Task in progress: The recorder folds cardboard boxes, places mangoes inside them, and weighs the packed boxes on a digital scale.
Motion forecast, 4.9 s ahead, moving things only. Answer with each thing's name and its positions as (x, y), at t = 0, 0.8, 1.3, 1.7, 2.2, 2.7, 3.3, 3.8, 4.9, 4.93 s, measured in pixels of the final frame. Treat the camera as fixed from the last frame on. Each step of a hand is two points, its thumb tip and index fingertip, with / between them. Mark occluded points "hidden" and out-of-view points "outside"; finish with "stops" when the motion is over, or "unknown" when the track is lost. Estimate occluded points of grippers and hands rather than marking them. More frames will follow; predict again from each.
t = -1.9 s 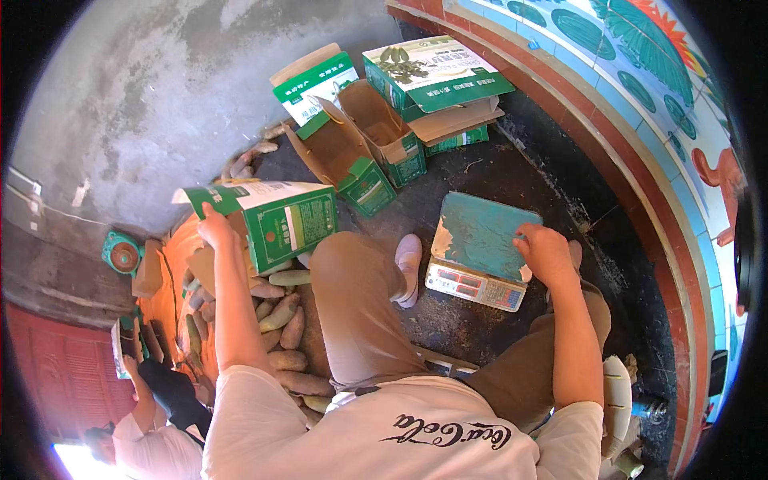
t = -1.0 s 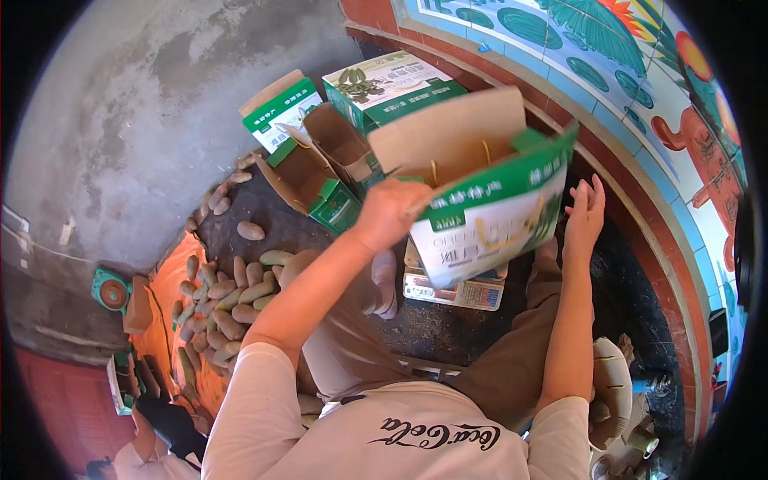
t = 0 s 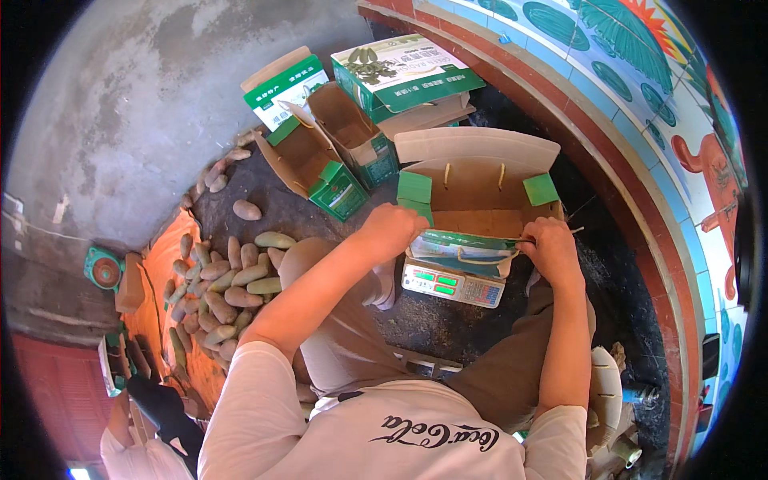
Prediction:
slender green radish: hidden hidden (340, 331) (348, 323) (352, 322) (346, 315) (335, 192) (469, 210) hidden hidden
left hand: (420, 232)/(422, 230) (277, 243)/(282, 241) (327, 350)/(323, 352) (347, 360)/(334, 342) (356, 349)/(337, 336) (354, 337)/(346, 339) (315, 220)/(314, 215) (462, 201)/(458, 182) (325, 322)/(321, 322) (326, 335)/(322, 335)
right hand: (525, 248)/(533, 241) (518, 263)/(533, 255) (508, 258)/(518, 245) (512, 252)/(520, 238) (512, 251)/(521, 238) (499, 254)/(510, 237) (494, 259)/(504, 247) (492, 254)/(497, 246) (499, 254)/(507, 247) (499, 254)/(507, 246)

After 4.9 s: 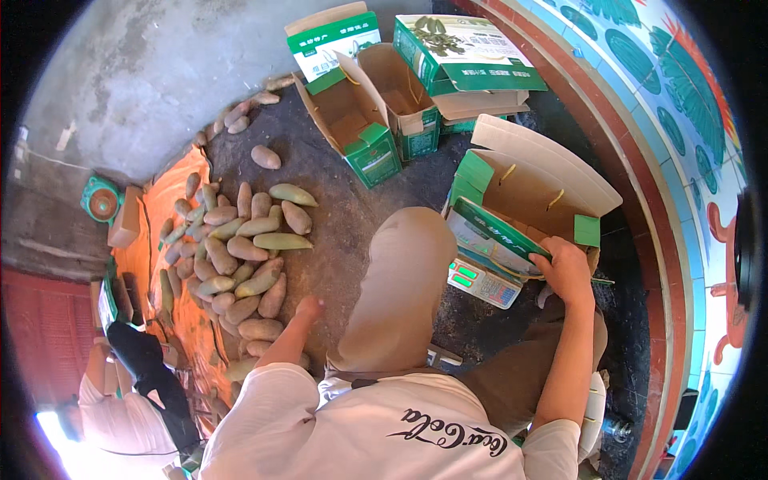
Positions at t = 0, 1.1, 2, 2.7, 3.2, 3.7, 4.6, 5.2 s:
curved green radish: (259, 280) (259, 280) (255, 287) (290, 294) (335, 282) (393, 144) (503, 213) (503, 213)
left hand: (332, 302)/(327, 301) (316, 310)/(308, 299) (287, 288)/(279, 280) (323, 293)/(320, 279) (330, 279)/(315, 274) (354, 159)/(350, 154) (369, 201)/(360, 185) (307, 320)/(304, 314)
right hand: (540, 262)/(549, 257) (549, 255)/(556, 248) (555, 252)/(561, 239) (544, 255)/(553, 246) (533, 258)/(542, 250) (533, 262)/(539, 254) (536, 260)/(540, 254) (536, 258)/(542, 247)

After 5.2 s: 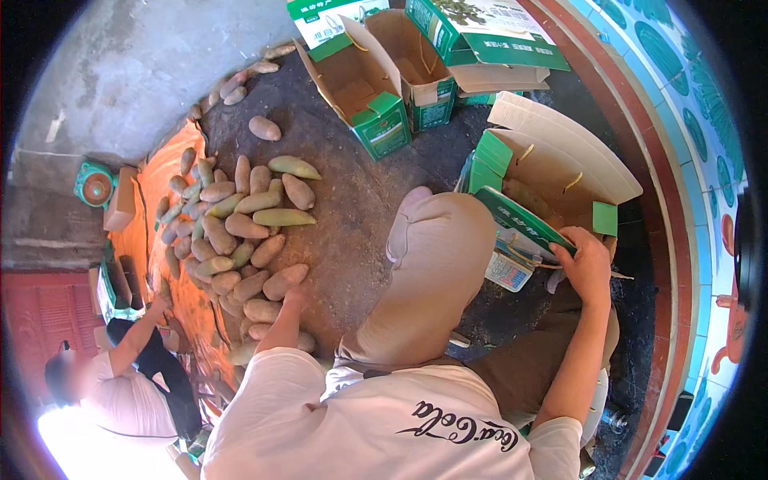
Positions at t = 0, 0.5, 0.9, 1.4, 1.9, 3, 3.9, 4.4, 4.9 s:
green and white cardboard box: (548, 192) (560, 201) (555, 199) (559, 201) (559, 202) (575, 215) (575, 215) (562, 217) (553, 212)
large brown radish: (282, 337) (282, 337) (282, 337) (282, 337) (309, 325) (576, 201) (592, 233) hidden hidden
left hand: (326, 294)/(322, 288) (323, 340)/(318, 330) (293, 329)/(288, 317) (289, 329)/(279, 315) (309, 335)/(298, 314) (530, 180)/(516, 153) (413, 166)/(383, 116) (336, 280)/(313, 255) (329, 338)/(317, 316)
right hand: (566, 254)/(573, 244) (574, 257)/(581, 244) (576, 254)/(583, 241) (575, 251)/(584, 238) (567, 257)/(581, 235) (629, 255)/(640, 203) (596, 233)/(622, 209) (616, 223)/(624, 218) (610, 228)/(615, 222)

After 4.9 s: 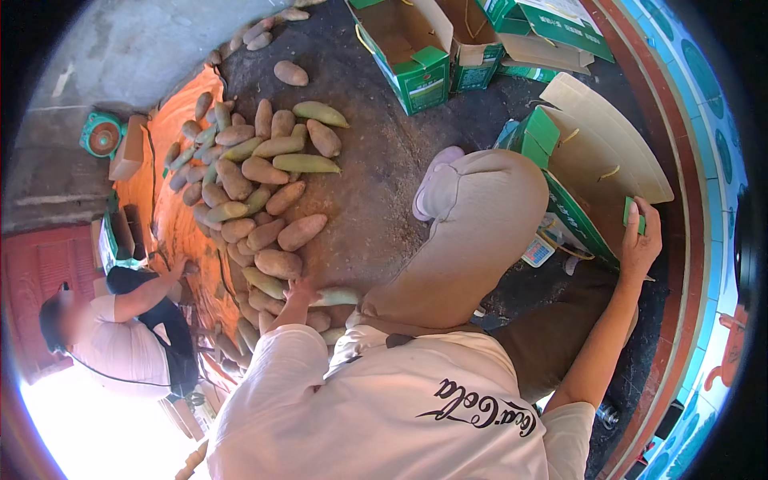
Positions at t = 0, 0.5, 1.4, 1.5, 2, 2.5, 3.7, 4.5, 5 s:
pale green radish: (335, 296) (320, 295) (402, 135) (461, 97) (622, 173) (600, 203) hidden hidden hidden
green radish with long root: hidden hidden hidden hidden hidden (325, 288) (366, 258) (482, 104) (613, 210)
left hand: (324, 298)/(310, 275) (352, 313)/(359, 290) (355, 144)/(342, 124) (388, 103)/(371, 80) (594, 143)/(589, 111) (372, 138)/(364, 126) (373, 278)/(356, 260) (476, 147)/(462, 99) (597, 222)/(627, 194)
right hand: (635, 205)/(639, 200) (633, 211)/(635, 207) (612, 212)/(646, 188) (611, 213)/(651, 188) (617, 216)/(652, 198) (635, 209)/(653, 201) (636, 219)/(645, 209) (628, 215)/(650, 200) (620, 221)/(640, 204)

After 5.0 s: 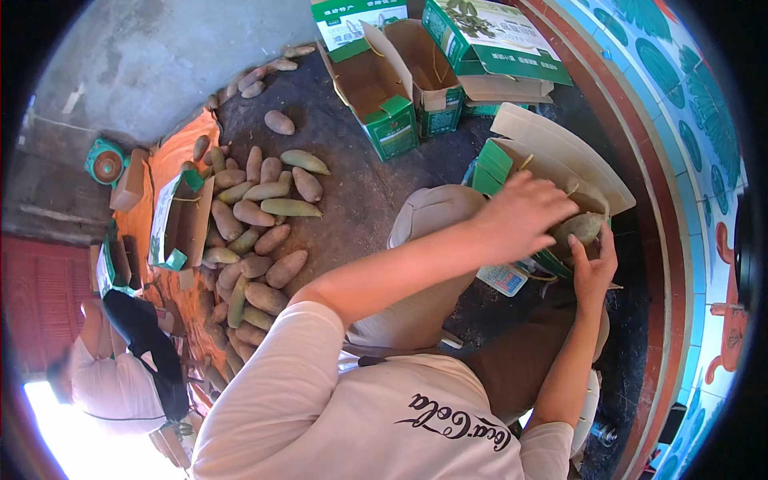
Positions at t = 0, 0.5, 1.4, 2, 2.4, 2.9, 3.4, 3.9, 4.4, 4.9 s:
green radish with long root: (578, 230) (564, 246) stops
plump pinkish-brown radish: (286, 269) (286, 269) (284, 275) (291, 282) (327, 253) (521, 165) (577, 194) (536, 204) stops
left hand: (548, 239)/(573, 208) (344, 226)/(335, 206) (305, 283)/(301, 253) (316, 281)/(315, 269) (318, 241)/(307, 237) (484, 141)/(480, 134) (486, 137)/(480, 115) (338, 217)/(338, 219) (357, 259)/(334, 252) (359, 257)/(338, 259)
right hand: (579, 237)/(600, 218) (599, 228)/(610, 213) (589, 224)/(607, 205) (589, 223)/(606, 204) (579, 222)/(602, 200) (552, 238)/(602, 202) (599, 235)/(638, 220) (613, 236)/(619, 228) (581, 238)/(584, 239) (580, 240)/(583, 248)

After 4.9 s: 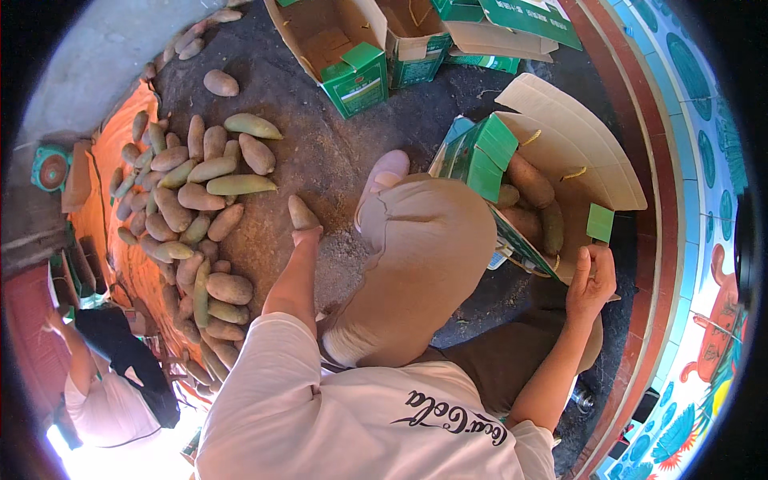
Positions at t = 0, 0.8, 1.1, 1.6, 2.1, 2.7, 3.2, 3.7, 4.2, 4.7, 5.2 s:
tapered brown radish: (302, 216) (457, 97) (552, 229) stops
smooth green radish: hidden hidden hidden hidden hidden hidden hidden (269, 261) (273, 253) (266, 237) (347, 138)
left hand: (324, 225)/(301, 228) (449, 175)/(442, 105) (500, 171)/(518, 115) (300, 252)/(291, 240) (292, 338)/(285, 321) (326, 333)/(323, 316) (320, 316)/(324, 304) (303, 290)/(297, 273) (283, 250)/(277, 232) (276, 257)/(270, 237) (292, 156)/(265, 126)
right hand: (589, 249)/(589, 256) (593, 251)/(607, 245) (622, 262)/(622, 255) (600, 250)/(598, 244) (588, 241)/(587, 235) (598, 243)/(596, 237) (598, 245)/(595, 240) (592, 247)/(590, 242) (592, 249)/(590, 245) (585, 250)/(587, 246) (582, 255)/(604, 244)

